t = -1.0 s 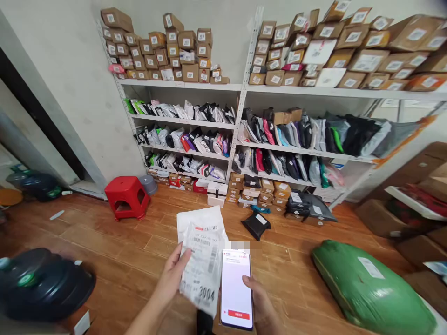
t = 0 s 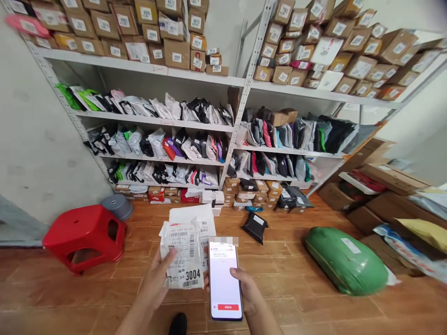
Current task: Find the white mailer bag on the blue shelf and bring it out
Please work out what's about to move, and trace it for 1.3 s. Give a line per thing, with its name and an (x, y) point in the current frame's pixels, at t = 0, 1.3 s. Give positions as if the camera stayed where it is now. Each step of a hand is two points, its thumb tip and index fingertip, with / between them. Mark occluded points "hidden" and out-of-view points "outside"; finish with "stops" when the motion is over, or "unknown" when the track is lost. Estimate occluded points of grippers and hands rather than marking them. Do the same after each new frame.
smartphone: (225, 280) outside
small white mailer bag labeled 3004: (183, 255) (210, 303)
flat white mailer labeled 4002: (197, 221) (219, 268)
left hand: (176, 246)/(176, 237) (215, 300)/(204, 284)
right hand: (230, 270)/(209, 264) outside

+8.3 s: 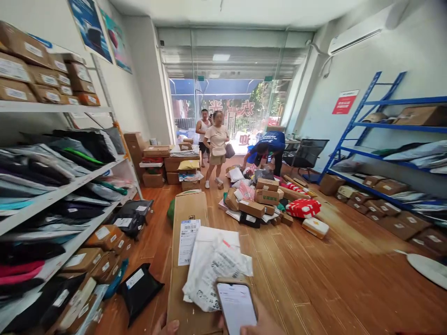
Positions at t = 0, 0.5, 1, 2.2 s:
smartphone: (236, 308) (240, 250) (261, 221) (266, 170)
small white mailer bag labeled 3004: hidden (214, 246) (235, 218) (252, 172)
flat white mailer labeled 4002: hidden (212, 223) (234, 200) (255, 163)
long flat cardboard box: hidden (211, 213) (235, 191) (255, 158)
right hand: (242, 334)/(225, 295) (235, 234)/(230, 243) (259, 205)/(249, 215) (268, 164)/(260, 170)

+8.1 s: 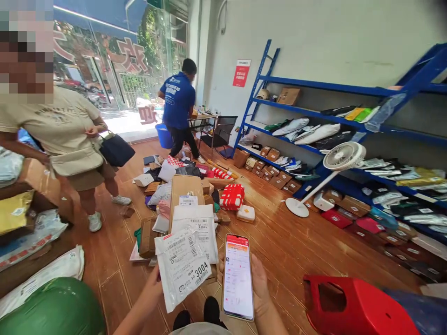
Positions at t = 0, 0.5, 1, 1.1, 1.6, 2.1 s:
smartphone: (237, 276) (236, 283) (236, 283) (249, 276) (272, 249) (250, 272)
small white mailer bag labeled 3004: hidden (188, 263) (205, 254) (209, 252) (240, 225) (216, 249)
flat white mailer labeled 4002: hidden (200, 221) (196, 232) (195, 234) (204, 235) (197, 230)
long flat cardboard box: hidden (192, 199) (197, 202) (198, 203) (202, 203) (201, 202)
right hand: (251, 253)/(226, 252) (231, 274)/(218, 260) (238, 284)/(216, 259) (263, 278)/(232, 245) (296, 243)/(261, 217) (251, 250)/(234, 252)

